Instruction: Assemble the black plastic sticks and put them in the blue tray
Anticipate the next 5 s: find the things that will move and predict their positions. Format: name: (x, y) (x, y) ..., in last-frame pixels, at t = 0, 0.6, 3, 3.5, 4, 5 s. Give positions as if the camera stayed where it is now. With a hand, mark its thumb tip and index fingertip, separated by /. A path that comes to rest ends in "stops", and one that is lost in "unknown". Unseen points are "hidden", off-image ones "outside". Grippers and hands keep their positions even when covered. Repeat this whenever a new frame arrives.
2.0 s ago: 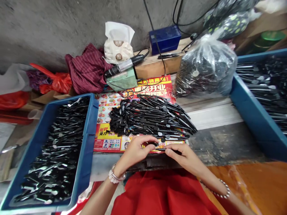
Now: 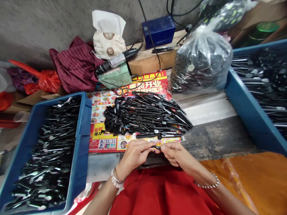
black plastic stick: (156, 148) (153, 149) (56, 99) hidden hidden hidden
black plastic stick: hidden hidden hidden hidden (203, 126) (175, 149)
left hand: (154, 149)/(157, 146) (153, 151)/(157, 145) (60, 99)/(61, 96) (100, 136)/(103, 132) (110, 137)/(114, 133) (131, 138)/(134, 135)
right hand: (160, 146)/(159, 155) (162, 153)/(157, 148) (193, 134)/(188, 129) (177, 113)/(178, 112) (195, 127)/(197, 125) (170, 150)/(165, 146)

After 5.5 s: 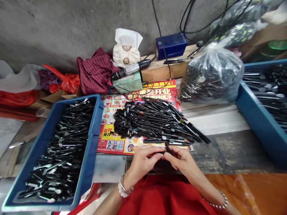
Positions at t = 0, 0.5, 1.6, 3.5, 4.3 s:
black plastic stick: (170, 150) (168, 154) (163, 156) (78, 99) hidden
small black plastic cap: (162, 152) (155, 140) hidden hidden hidden
left hand: (162, 154)/(167, 151) (153, 142)/(156, 140) (159, 155)/(164, 153) (80, 99)/(82, 97) (122, 136)/(124, 131)
right hand: (163, 153)/(161, 155) (166, 154)/(162, 152) (165, 153)/(164, 163) unknown

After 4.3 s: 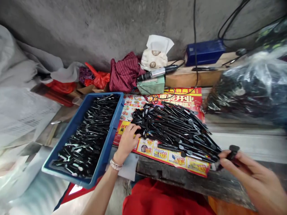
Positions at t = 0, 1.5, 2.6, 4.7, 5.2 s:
black plastic stick: (227, 158) (180, 161) (175, 162) hidden hidden
left hand: (138, 133)/(141, 129) (171, 152)/(171, 151) (174, 162)/(177, 161) (111, 106)/(114, 105) (115, 99)/(117, 96)
right hand: (220, 161)/(220, 158) (177, 161)/(176, 171) (177, 162)/(181, 177) unknown

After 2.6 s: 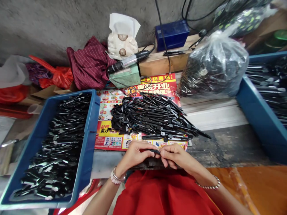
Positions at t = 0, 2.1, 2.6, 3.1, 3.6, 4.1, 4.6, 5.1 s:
black plastic stick: hidden hidden hidden hidden (169, 151) (170, 152) (162, 148) (166, 145)
small black plastic cap: hidden hidden hidden hidden hidden (126, 126) (149, 138) (158, 144)
left hand: (156, 153)/(159, 151) (71, 111)/(78, 109) (81, 101)/(84, 97) (119, 129)/(121, 123) (128, 132)/(129, 127) (125, 129)/(129, 124) (144, 137)/(146, 135) (154, 145)/(156, 145)

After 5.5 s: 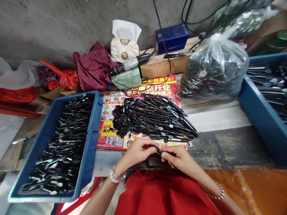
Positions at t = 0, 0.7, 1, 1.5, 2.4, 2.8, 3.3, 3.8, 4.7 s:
black plastic stick: (163, 153) (161, 153) (159, 152) (158, 152) (137, 149) (70, 98) hidden hidden hidden
black plastic stick: hidden hidden hidden hidden hidden hidden (186, 122) (193, 125) (176, 146)
left hand: (156, 150)/(160, 149) (154, 151)/(159, 150) (153, 151)/(157, 150) (153, 151)/(157, 150) (136, 146)/(141, 143) (70, 95)/(73, 95) (96, 114)/(98, 110) (127, 137)/(128, 133) (136, 136)/(137, 133)
right hand: (160, 155)/(158, 157) (160, 154)/(163, 164) (160, 153)/(163, 164) (162, 152)/(160, 159) unknown

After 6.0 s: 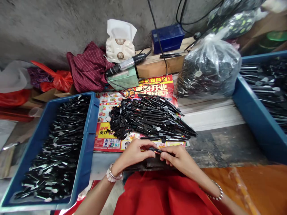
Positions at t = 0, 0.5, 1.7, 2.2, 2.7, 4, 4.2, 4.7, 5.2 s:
black plastic stick: (162, 152) (158, 154) (156, 150) (60, 96) hidden hidden hidden hidden hidden
black plastic stick: hidden hidden hidden hidden hidden (178, 141) (169, 147) (172, 147) (159, 137)
small black plastic cap: hidden hidden hidden hidden hidden hidden hidden (127, 137) (151, 136)
left hand: (155, 154)/(158, 150) (153, 152)/(158, 151) (158, 153)/(159, 147) (65, 95)/(68, 93) (83, 100)/(83, 96) (123, 139)/(126, 135) (123, 139)/(126, 136) (126, 139)/(129, 137) (150, 136)/(153, 137)
right hand: (161, 155)/(160, 161) (158, 156)/(162, 166) (161, 154)/(156, 151) unknown

